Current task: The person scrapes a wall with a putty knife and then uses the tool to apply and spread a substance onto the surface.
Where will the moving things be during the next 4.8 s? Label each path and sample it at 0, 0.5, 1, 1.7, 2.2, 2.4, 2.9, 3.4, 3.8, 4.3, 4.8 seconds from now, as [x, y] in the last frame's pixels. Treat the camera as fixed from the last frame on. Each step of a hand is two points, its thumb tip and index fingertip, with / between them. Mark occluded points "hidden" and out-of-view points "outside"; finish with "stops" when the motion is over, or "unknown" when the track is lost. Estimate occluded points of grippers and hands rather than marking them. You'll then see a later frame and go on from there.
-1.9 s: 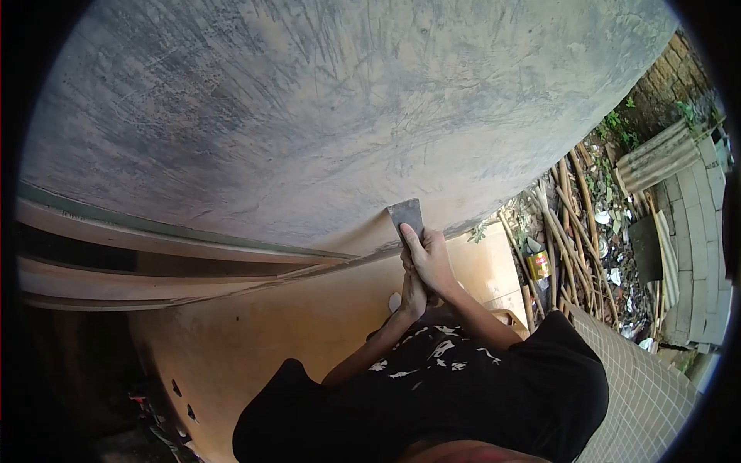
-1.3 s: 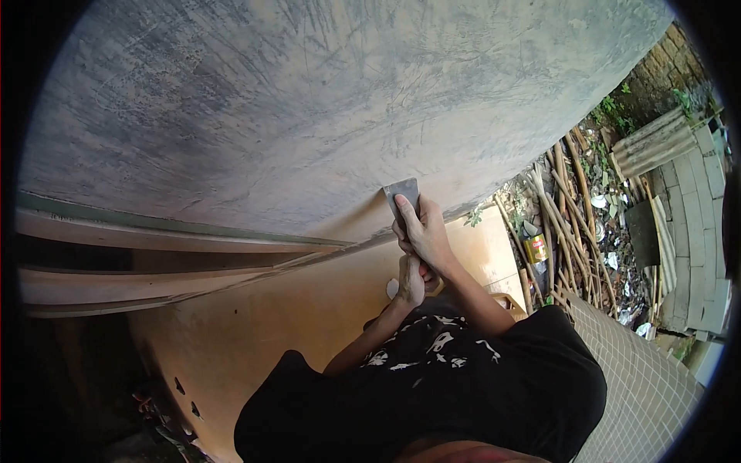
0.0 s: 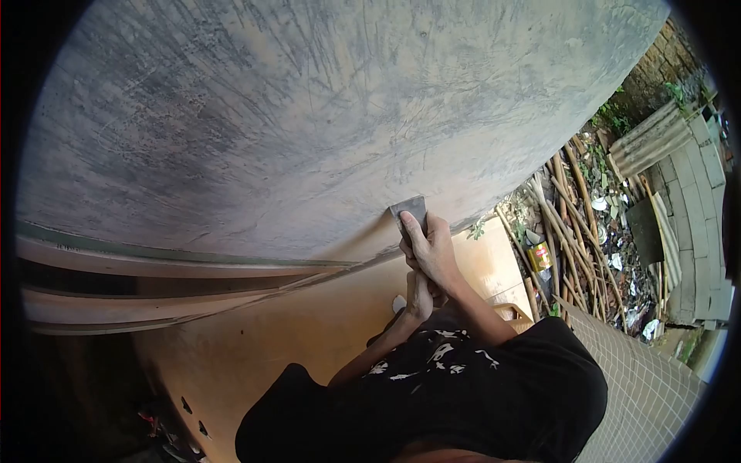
metal putty knife with red and black handle: [418, 240] [417, 239] [412, 238] [415, 242] [418, 246] [420, 241] [430, 234] [433, 236] [432, 236] [432, 238] [441, 233]
left hand: [412, 263]/[429, 284] [415, 254]/[436, 263] [407, 264]/[432, 273] [412, 268]/[426, 292] [411, 267]/[422, 289] [412, 263]/[426, 285] [426, 251]/[442, 253] [428, 260]/[444, 272] [430, 256]/[437, 282] [425, 254]/[432, 283] [436, 247]/[448, 272]
right hand: [404, 213]/[409, 232] [401, 210]/[404, 231] [395, 213]/[402, 234] [400, 216]/[408, 240] [405, 221]/[410, 241] [408, 215]/[412, 237] [421, 207]/[424, 229] [422, 210]/[428, 236] [424, 210]/[426, 234] [424, 211]/[425, 234] [431, 205]/[433, 227]

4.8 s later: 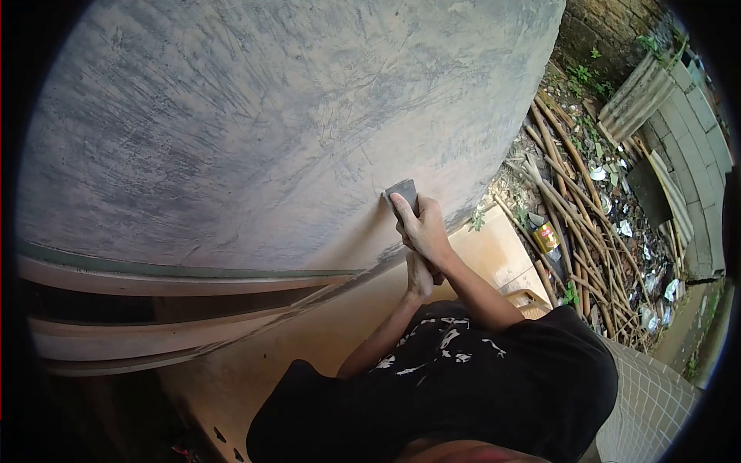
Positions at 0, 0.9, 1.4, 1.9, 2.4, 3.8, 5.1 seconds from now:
metal putty knife with red and black handle: [415, 223] [414, 224] [414, 228] [414, 229] [415, 225] [421, 218] [421, 201]
left hand: [415, 238]/[432, 260] [422, 238]/[437, 260] [418, 248]/[436, 265] [418, 248]/[434, 269] [417, 236]/[433, 252] [423, 238]/[438, 256] [423, 223]/[436, 249]
right hand: [395, 197]/[403, 218] [393, 197]/[401, 219] [393, 203]/[404, 222] [392, 204]/[402, 224] [393, 199]/[401, 218] [405, 195]/[410, 211] [399, 169]/[408, 201]

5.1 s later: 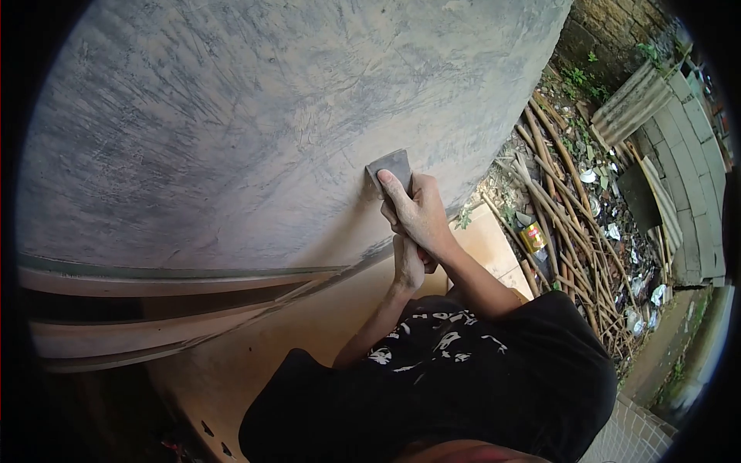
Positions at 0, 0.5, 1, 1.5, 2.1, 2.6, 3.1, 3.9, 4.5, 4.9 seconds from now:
metal putty knife with red and black handle: [405, 205] [415, 220] [412, 216] [419, 219] [421, 192] [430, 217] [424, 227] [427, 219] [423, 206] [420, 203]
left hand: [407, 226]/[419, 253] [416, 238]/[429, 263] [417, 231]/[425, 255] [422, 235]/[433, 259] [424, 208]/[440, 232] [428, 232]/[446, 249] [415, 245]/[441, 260] [419, 204]/[445, 214] [428, 212]/[442, 218] [423, 212]/[436, 219]
right hand: [382, 173]/[391, 206] [393, 191]/[400, 216] [391, 183]/[398, 211] [402, 191]/[408, 216] [402, 167]/[412, 200] [412, 189]/[419, 213] [429, 248]/[422, 252] [435, 234]/[428, 239] [429, 228]/[420, 220] [431, 227]/[422, 219]

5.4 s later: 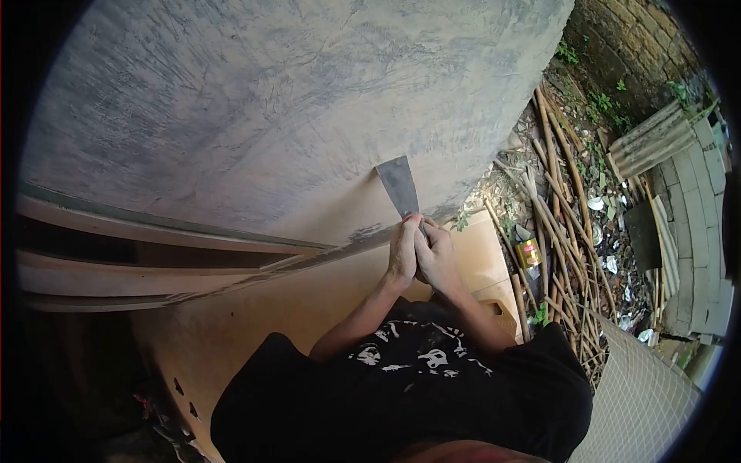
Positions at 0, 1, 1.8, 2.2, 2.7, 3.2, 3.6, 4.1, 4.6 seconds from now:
metal putty knife with red and black handle: [408, 210] [359, 216] [337, 201] [333, 191] [350, 218] [319, 228] [324, 224] [324, 224] [317, 221]
left hand: [416, 218]/[429, 229] [352, 235]/[376, 219] [333, 226]/[361, 220] [344, 210]/[360, 197] [362, 265]/[373, 256] [320, 250]/[344, 275] [329, 245]/[346, 270] [331, 242]/[348, 268] [319, 241]/[343, 267]
right hand: [413, 232]/[409, 228] [358, 224]/[347, 238] [325, 210]/[334, 225] [316, 197]/[323, 212] [342, 227]/[345, 221] [292, 206]/[296, 213] [298, 194]/[301, 206] [297, 192]/[305, 209] [287, 191]/[295, 208]

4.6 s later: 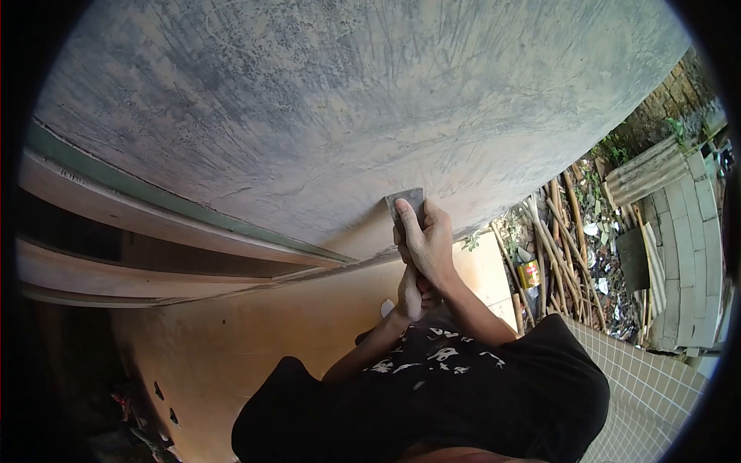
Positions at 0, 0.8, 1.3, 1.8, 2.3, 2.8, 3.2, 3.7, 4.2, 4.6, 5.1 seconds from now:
metal putty knife with red and black handle: [413, 236] [409, 243] [405, 238] [401, 243] [382, 235] [387, 247] [383, 244] [384, 249] [357, 256] [344, 244] [361, 261]
left hand: [399, 256]/[423, 283] [396, 263]/[420, 290] [388, 257]/[419, 283] [391, 261]/[410, 288] [369, 254]/[406, 278] [375, 262]/[402, 290] [373, 260]/[400, 289] [377, 262]/[396, 289] [354, 275]/[373, 293] [344, 260]/[368, 264] [360, 275]/[379, 278]
right hand: [403, 203]/[403, 221] [396, 209]/[397, 228] [391, 201]/[391, 224] [385, 207]/[387, 225] [362, 201]/[366, 224] [368, 209]/[373, 231] [360, 205]/[365, 228] [363, 212]/[371, 234] [343, 240]/[343, 244] [321, 224]/[330, 241] [346, 241]/[354, 259]

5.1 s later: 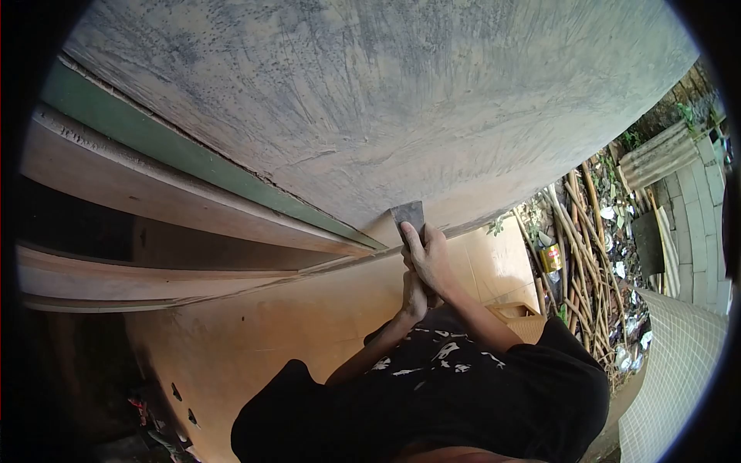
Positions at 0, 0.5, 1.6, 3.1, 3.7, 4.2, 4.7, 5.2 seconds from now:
metal putty knife with red and black handle: [416, 244] [417, 246] [388, 250] [384, 254] [374, 252] [374, 252] [376, 255] [380, 246]
left hand: [412, 260]/[430, 262] [413, 266]/[432, 275] [386, 259]/[407, 266] [384, 273]/[399, 299] [376, 267]/[387, 296] [375, 261]/[386, 291] [374, 270]/[394, 286] [374, 263]/[399, 284]
right hand: [404, 223]/[411, 243] [405, 226]/[413, 245] [371, 230]/[384, 251] [360, 223]/[370, 247] [348, 221]/[359, 253] [348, 221]/[358, 247] [361, 221]/[355, 233] [361, 219]/[369, 241]

